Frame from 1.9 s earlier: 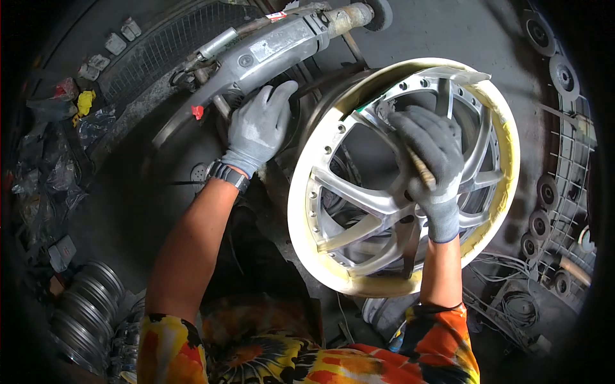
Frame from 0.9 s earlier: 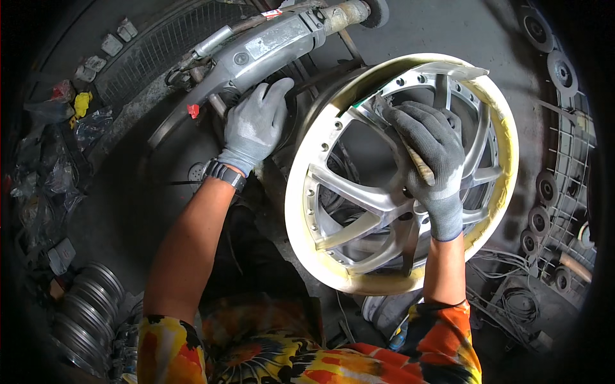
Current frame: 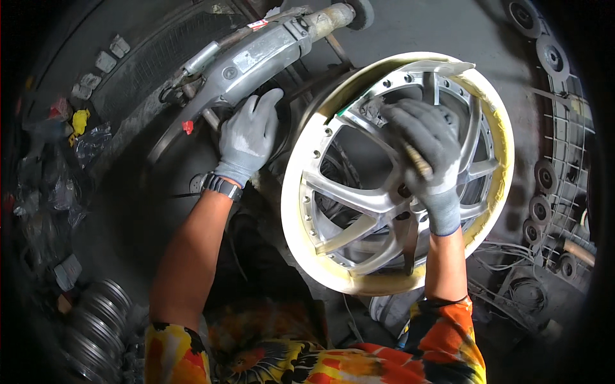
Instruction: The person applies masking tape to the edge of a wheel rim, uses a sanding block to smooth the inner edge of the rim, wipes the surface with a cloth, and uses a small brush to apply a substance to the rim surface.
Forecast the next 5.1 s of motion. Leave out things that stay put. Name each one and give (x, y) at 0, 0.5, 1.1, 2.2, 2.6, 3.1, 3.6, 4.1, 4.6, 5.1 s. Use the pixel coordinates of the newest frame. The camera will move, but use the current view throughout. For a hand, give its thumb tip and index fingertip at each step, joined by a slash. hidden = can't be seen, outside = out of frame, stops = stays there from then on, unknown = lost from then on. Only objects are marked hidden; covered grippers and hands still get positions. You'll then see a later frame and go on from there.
wooden-handled hand tool: (412, 154) (421, 146) (409, 145) (408, 133) (417, 134) (430, 134) (423, 134) (426, 136) (429, 141) (366, 257)
left hand: (270, 108)/(277, 89) (268, 109)/(276, 89) (267, 110)/(273, 91) (266, 110)/(274, 91) (267, 112)/(275, 93) (269, 118)/(280, 100) (267, 126)/(279, 106) (269, 127)/(280, 107) (269, 127)/(282, 106) (275, 113)/(281, 101)
right hand: (393, 136)/(387, 111) (409, 128)/(411, 98) (409, 130)/(414, 92) (406, 123)/(420, 89) (408, 117)/(428, 91) (422, 108)/(432, 96) (414, 108)/(427, 99) (420, 108)/(433, 99) (415, 109)/(428, 100) (345, 243)/(377, 218)

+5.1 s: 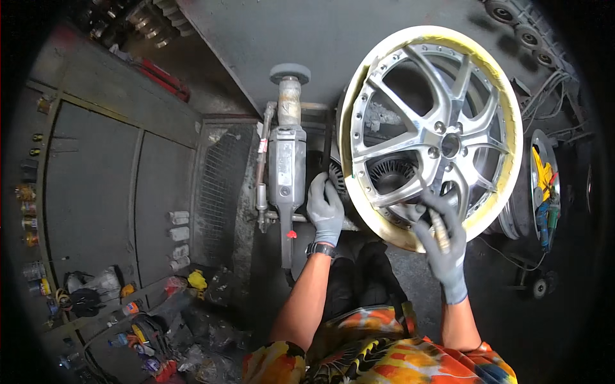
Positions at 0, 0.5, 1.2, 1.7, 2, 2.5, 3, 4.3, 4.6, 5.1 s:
wooden-handled hand tool: (435, 223) (378, 266) (387, 121) (371, 106) (372, 100) (373, 93) (371, 94) (376, 103) (369, 107) (368, 103)
left hand: (327, 182)/(323, 171) (356, 232)/(364, 232) (336, 119)/(329, 105) (348, 124)/(349, 114) (344, 120)/(351, 115) (345, 114)/(354, 116) (345, 117)/(352, 116) (350, 114)/(356, 116) stops
right hand: (417, 226)/(425, 195) (390, 295)/(376, 254) (402, 142)/(401, 123) (385, 121)/(380, 109) (383, 118)/(382, 109) (383, 113)/(384, 110) (381, 115)/(378, 108) (376, 128)/(379, 110) (377, 129)/(377, 112) (373, 122)/(376, 110)

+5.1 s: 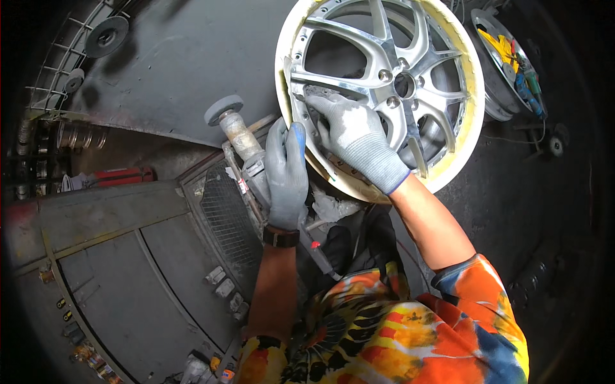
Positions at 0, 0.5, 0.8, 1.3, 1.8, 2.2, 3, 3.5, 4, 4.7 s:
wooden-handled hand tool: (302, 98) (303, 93) (304, 87) (300, 85) (301, 83) (298, 85) (299, 82) (297, 82) (297, 85) (298, 99)
right hand: (317, 112)/(313, 99) (321, 103)/(314, 95) (326, 107)/(311, 92) (321, 102)/(307, 90) (317, 100)/(312, 93) (316, 95)/(314, 92) (312, 95)/(307, 87) (314, 91)/(309, 87) (314, 98)/(310, 92) (310, 117)/(300, 97)

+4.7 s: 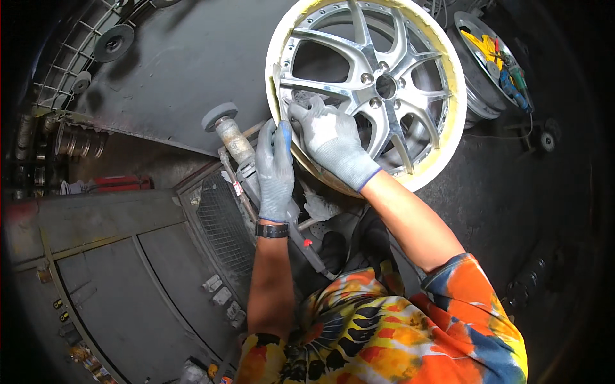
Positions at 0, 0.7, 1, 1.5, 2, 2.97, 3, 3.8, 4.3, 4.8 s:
wooden-handled hand tool: (289, 104) (287, 100) (287, 101) (287, 100) (289, 102) (290, 97) (288, 99) (472, 143) (506, 66) hidden
left hand: (281, 122)/(291, 123) (280, 124)/(289, 129) (281, 123)/(289, 126) (280, 123)/(289, 126) (280, 123)/(288, 122) (280, 124)/(285, 119) (281, 123)/(285, 117) (254, 201)/(255, 194) (255, 240)/(251, 227) (370, 166)/(351, 161)
right hand: (301, 120)/(291, 102) (298, 116)/(288, 98) (298, 117)/(289, 100) (295, 118)/(289, 100) (300, 121)/(295, 103) (298, 117)/(292, 97) (300, 118)/(293, 98) (480, 134)/(475, 128) (502, 68)/(500, 67) (493, 51)/(495, 53)

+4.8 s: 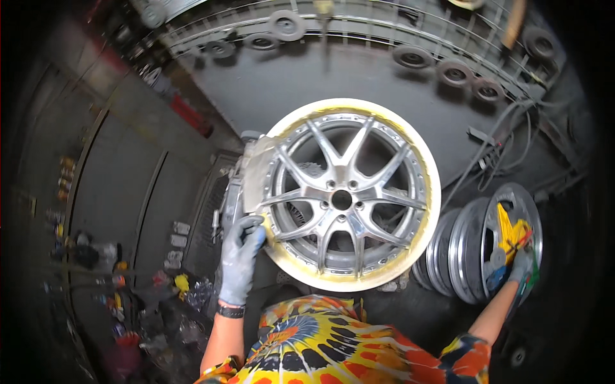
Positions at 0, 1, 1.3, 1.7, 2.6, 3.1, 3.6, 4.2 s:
small silver air die grinder: hidden (203, 219) (203, 219) (204, 224) (206, 232) (200, 261) (262, 203) (270, 216)
small piece of sandpaper: hidden (286, 174) (283, 160) (227, 226) hidden hidden hidden hidden
left hand: (262, 229)/(261, 220) (247, 183)/(248, 172) (245, 179)/(246, 166) (222, 206)/(240, 204) (210, 242)/(207, 244) (202, 279)/(193, 288) (210, 174)/(216, 168) (265, 172)/(264, 161)
right hand: (521, 239)/(523, 242) (285, 177)/(293, 170) (280, 166)/(287, 163) (228, 249)/(231, 232) (260, 299)/(260, 284) (213, 293)/(196, 260) (254, 222)/(255, 215) (270, 215)/(271, 221)

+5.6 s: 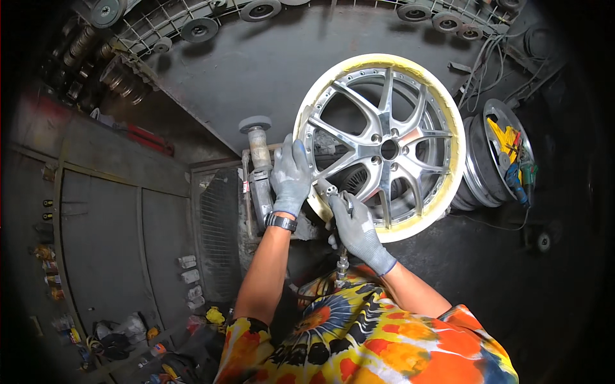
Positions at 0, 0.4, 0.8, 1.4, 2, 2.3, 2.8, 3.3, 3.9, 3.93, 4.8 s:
small silver air die grinder: (332, 195) (329, 186) (228, 222) (245, 241) (258, 231) stops
small piece of sandpaper: hidden hidden hidden (330, 157) (322, 165) (328, 155) (342, 222) (374, 205) (363, 218) (361, 217) (313, 136)
left hand: (301, 148)/(295, 137) (299, 148)/(286, 135) (231, 245)/(238, 240) (252, 251)/(249, 251) (267, 238)/(261, 240) (246, 245)/(239, 241) (341, 219)/(349, 203) (371, 203)/(368, 200) (361, 217)/(355, 211) (363, 217)/(357, 210) (298, 150)/(296, 136)
right hand: (334, 195)/(332, 204) (331, 198)/(329, 195) (238, 248)/(237, 218) (325, 173)/(328, 169) (320, 165)/(329, 158) (327, 162)/(329, 155) (349, 239)/(338, 216) (381, 210)/(373, 217) (369, 221)/(362, 219) (369, 220)/(362, 220) (311, 138)/(313, 137)

